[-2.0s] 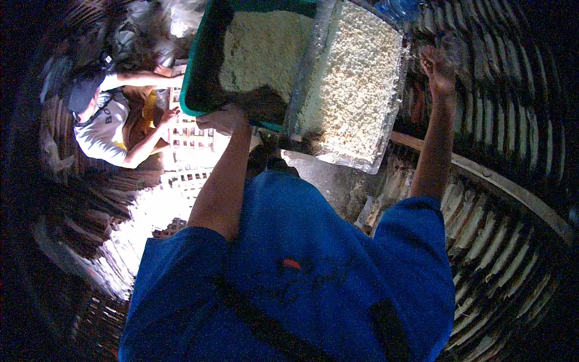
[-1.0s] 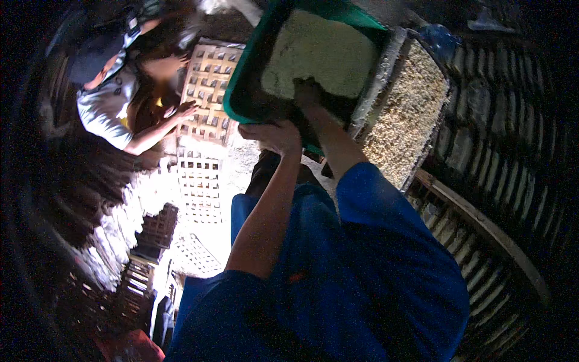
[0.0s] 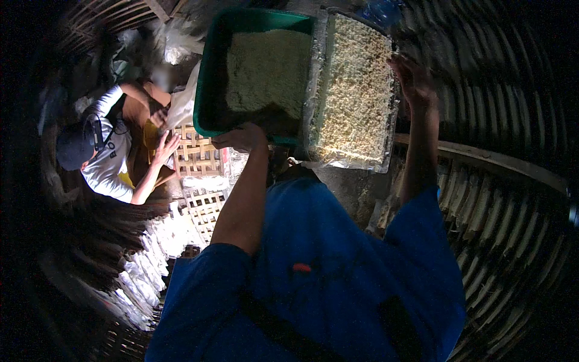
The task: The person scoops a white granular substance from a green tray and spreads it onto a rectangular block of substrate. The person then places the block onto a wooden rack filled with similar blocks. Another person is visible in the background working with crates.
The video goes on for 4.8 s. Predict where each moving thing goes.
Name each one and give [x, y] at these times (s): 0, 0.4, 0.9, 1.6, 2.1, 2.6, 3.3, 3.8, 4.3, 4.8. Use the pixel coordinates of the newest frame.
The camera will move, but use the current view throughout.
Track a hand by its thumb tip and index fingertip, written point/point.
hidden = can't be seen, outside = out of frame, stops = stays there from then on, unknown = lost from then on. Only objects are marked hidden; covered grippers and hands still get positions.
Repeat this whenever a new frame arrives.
right hand: [400, 61]/[398, 53] [415, 45]/[413, 43] [412, 80]/[413, 75] [418, 47]/[416, 46] [423, 38]/[411, 31] [361, 6]/[361, 6] [350, 4]/[355, 5] [420, 22]/[407, 18] [339, 26]/[330, 19] [339, 31]/[348, 22]

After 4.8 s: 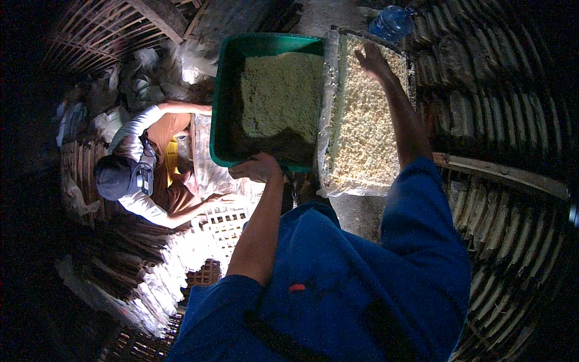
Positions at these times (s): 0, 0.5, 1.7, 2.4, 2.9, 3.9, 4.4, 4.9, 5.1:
plastic-lined tray with granule-topped substrate block: [366, 116] [366, 116] [355, 106] [387, 122] [433, 211] [503, 326] [525, 324] [534, 312] hidden
left hand: [250, 157]/[228, 167] [252, 156]/[229, 170] [288, 111]/[278, 106] [316, 92]/[313, 92] [436, 146]/[430, 153] unknown
right hand: [354, 51]/[363, 40] [341, 49]/[350, 35] [375, 140]/[380, 131] [405, 166]/[397, 169] [414, 274]/[397, 272] outside unknown

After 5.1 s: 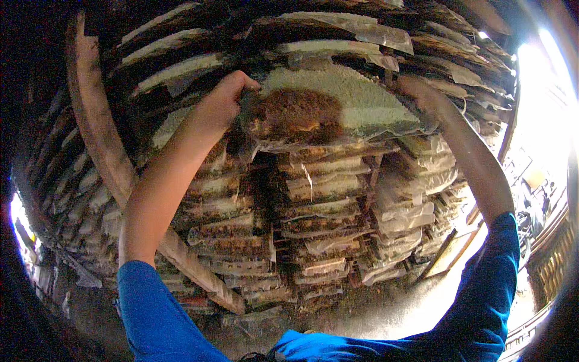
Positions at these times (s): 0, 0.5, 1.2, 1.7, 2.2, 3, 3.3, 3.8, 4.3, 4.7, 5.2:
plastic-lined tray with granule-topped substrate block: [326, 104] [317, 91] [314, 89] [320, 83] [321, 84] [316, 83] [314, 80] [310, 79] [316, 77] [334, 77] [334, 77]
left hand: [261, 106]/[258, 93] [263, 86]/[262, 77] [260, 79]/[273, 80] [265, 71]/[273, 76] [264, 73]/[273, 78] [261, 64]/[270, 70] [260, 64]/[270, 71] [260, 64]/[270, 71] [267, 70]/[276, 77] [257, 71]/[258, 80] [254, 62]/[248, 81]
right hand: [388, 83]/[381, 84] [370, 78]/[368, 80] [370, 82]/[370, 81] [375, 78]/[375, 76] [372, 74]/[372, 71] [363, 73]/[362, 65] [359, 71]/[358, 65] [372, 74]/[370, 77] [372, 78]/[367, 81] [395, 82]/[389, 86] [412, 111]/[411, 101]

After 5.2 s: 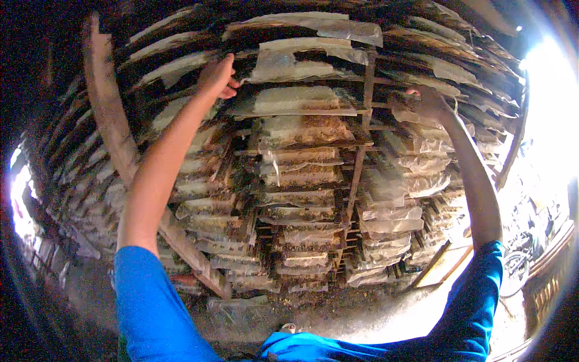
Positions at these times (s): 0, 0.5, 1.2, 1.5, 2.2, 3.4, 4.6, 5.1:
wooden tray with smooth pale substrate block: [306, 47] [306, 47] [310, 46] [318, 49] [340, 65] outside outside outside
left hand: [233, 57]/[230, 75] [245, 46]/[250, 53] [253, 44]/[258, 44] [245, 49]/[248, 50] [225, 69]/[231, 66] outside outside outside
right hand: [401, 106]/[403, 95] [392, 42]/[385, 57] [370, 43]/[368, 50] [375, 46]/[371, 50] [435, 75]/[430, 81] outside/[381, 349] [291, 334]/[284, 332] [284, 337]/[284, 335]

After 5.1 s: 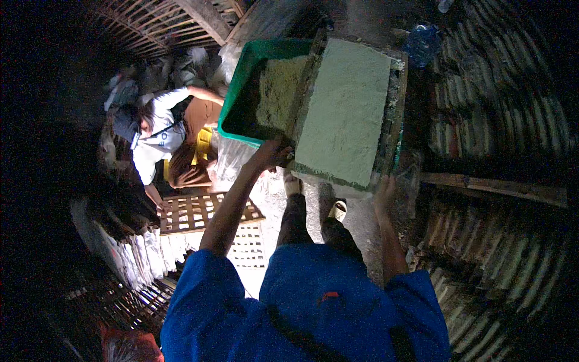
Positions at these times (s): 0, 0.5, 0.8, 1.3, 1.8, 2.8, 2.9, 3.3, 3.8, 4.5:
handful of crumbly granules: hidden hidden hidden hidden hidden [321, 79] [343, 70] hidden hidden [392, 86]
left hand: [291, 150]/[288, 145] [236, 109]/[226, 104] [240, 119]/[231, 108] [236, 122]/[228, 114] [233, 121]/[226, 113] [242, 120]/[235, 114] [244, 121]/[237, 115] [242, 121]/[234, 112] [244, 123]/[234, 115] [247, 124]/[235, 114]
right hand: [387, 176]/[386, 176] [318, 138]/[324, 127] [269, 135]/[279, 123] [271, 139]/[280, 134] [269, 130]/[274, 128] [330, 64]/[322, 60] [358, 55]/[345, 51] [433, 26]/[412, 14] [428, 32]/[406, 21] [413, 70]/[400, 65]

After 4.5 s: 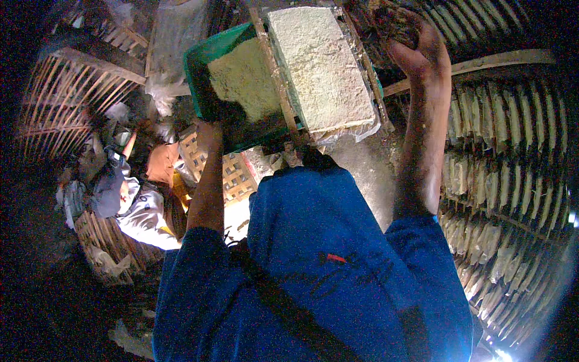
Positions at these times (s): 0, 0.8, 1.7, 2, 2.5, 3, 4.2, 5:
handful of crumbly granules: [394, 24] [398, 53] [409, 67] [407, 71] [403, 72] [417, 73] [388, 95] [370, 95]
left hand: [217, 122]/[199, 120] [217, 124]/[201, 121] [215, 119]/[190, 110] [215, 119]/[190, 109] [211, 119]/[189, 114] [209, 119]/[187, 110] [213, 119]/[191, 112] [214, 122]/[193, 118]
right hand: [415, 10]/[392, 5] [395, 52]/[398, 40] [408, 61]/[401, 49] [407, 65]/[398, 56] [396, 73]/[395, 56] [420, 65]/[408, 52] [393, 83]/[375, 72] [387, 83]/[368, 76]

